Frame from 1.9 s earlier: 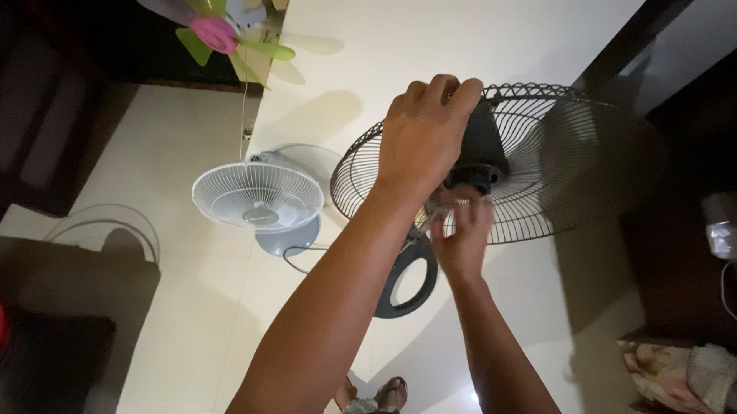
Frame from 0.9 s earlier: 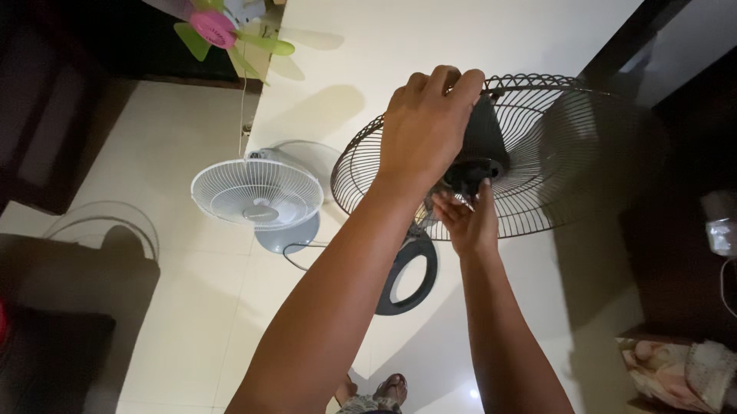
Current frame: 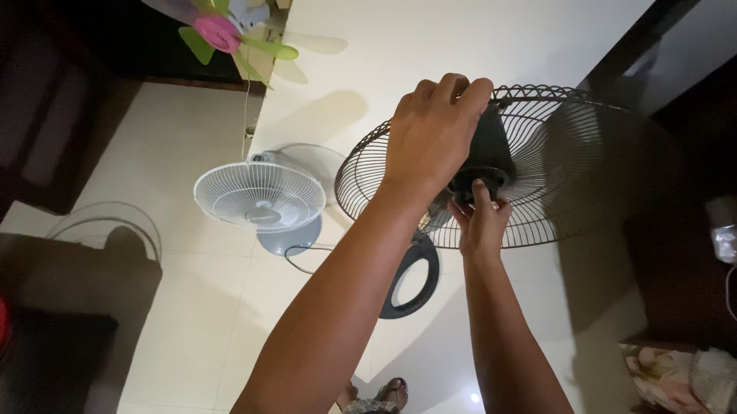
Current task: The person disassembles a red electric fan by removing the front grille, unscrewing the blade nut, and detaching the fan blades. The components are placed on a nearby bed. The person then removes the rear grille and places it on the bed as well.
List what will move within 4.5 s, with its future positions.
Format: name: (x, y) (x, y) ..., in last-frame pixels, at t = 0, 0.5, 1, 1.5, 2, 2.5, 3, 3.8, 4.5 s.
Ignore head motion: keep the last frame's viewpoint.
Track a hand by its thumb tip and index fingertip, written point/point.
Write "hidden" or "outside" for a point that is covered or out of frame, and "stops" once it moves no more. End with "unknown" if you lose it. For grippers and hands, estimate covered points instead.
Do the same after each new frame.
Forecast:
black plastic ring nut: (477, 189) (479, 188) (472, 186) (480, 188) (474, 186) (479, 191) (495, 220) (508, 222) (499, 199)
left hand: (470, 104)/(477, 88) (469, 104)/(473, 88) (466, 104)/(471, 86) (472, 103)/(472, 90) (464, 105)/(471, 88) (471, 102)/(472, 89) (468, 101)/(471, 86) (471, 103)/(481, 50) (465, 215)/(443, 197)
right hand: (478, 182)/(488, 191) (458, 185)/(497, 179) (487, 180)/(474, 183) (451, 191)/(500, 181) (477, 181)/(490, 184) (457, 197)/(497, 187) (520, 222)/(492, 215) (532, 224)/(496, 205) (510, 180)/(471, 188)

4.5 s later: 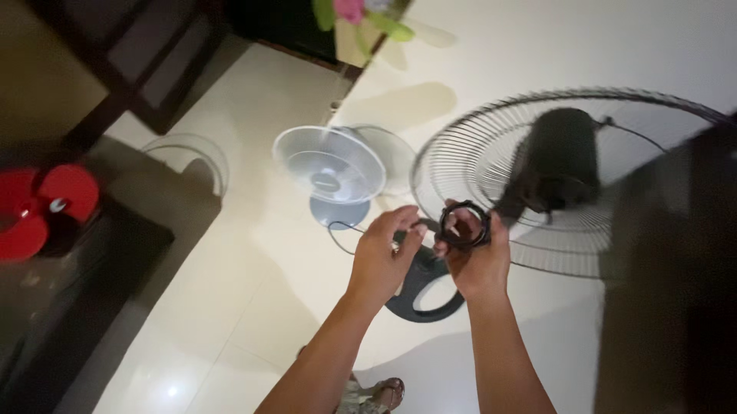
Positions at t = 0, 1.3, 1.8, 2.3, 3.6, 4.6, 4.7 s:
black plastic ring nut: (464, 225) (95, 257) (6, 227) (20, 254) (4, 234) stops
left hand: (423, 229)/(413, 206) (46, 287)/(58, 273) outside outside/(5, 257) outside (247, 203)/(234, 140) (285, 210)/(276, 144)
right hand: (497, 213)/(455, 208) (80, 250)/(79, 245) outside/(0, 189) outside/(14, 173) outside (273, 194)/(300, 164) (313, 203)/(342, 176)

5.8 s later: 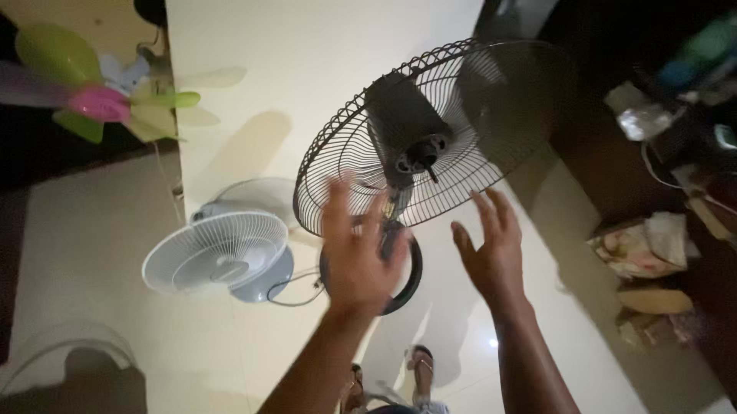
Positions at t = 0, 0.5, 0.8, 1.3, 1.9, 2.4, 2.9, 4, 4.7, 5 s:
black wire rear fan grille: (424, 141) (445, 156) (452, 150) (458, 153) (462, 163) (478, 173) (472, 170) (346, 390) outside outside
left hand: (411, 234)/(380, 187) (350, 176)/(307, 161) (358, 160)/(336, 163) (360, 151)/(339, 162) (358, 145)/(344, 161) (338, 153)/(339, 180) (308, 186)/(319, 212) outside outside outside
right hand: (453, 227)/(475, 192) (444, 206)/(456, 160) (455, 202)/(453, 158) (452, 206)/(453, 165) (459, 206)/(467, 176) (610, 158)/(618, 152) (618, 102)/(598, 113) (389, 212)/(388, 219) (169, 357)/(190, 356) (30, 400)/(55, 389)

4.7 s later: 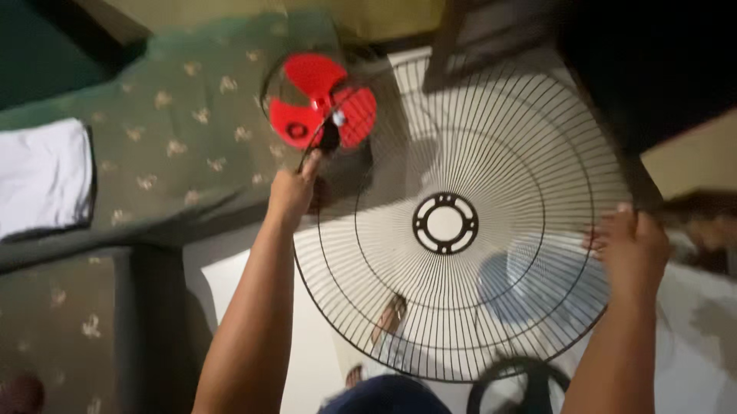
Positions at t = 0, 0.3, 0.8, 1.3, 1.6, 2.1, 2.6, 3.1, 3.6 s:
black wire rear fan grille: (451, 221) (416, 141) (366, 88) (339, 65) (341, 69) (342, 92) (343, 102) (330, 54) (330, 54)
left hand: (318, 153)/(308, 167) (278, 106)/(288, 135) (258, 72)/(275, 100) (247, 44)/(271, 52) (246, 57)/(254, 51) (264, 93)/(267, 85) (270, 103)/(271, 97) (301, 39)/(281, 32) outside
right hand: (622, 202)/(602, 215) (560, 109)/(550, 119) (466, 107)/(460, 107) (429, 54)/(430, 42) (427, 72)/(436, 71) (398, 99)/(419, 94) (394, 117)/(413, 107) (355, 62)/(370, 38) outside

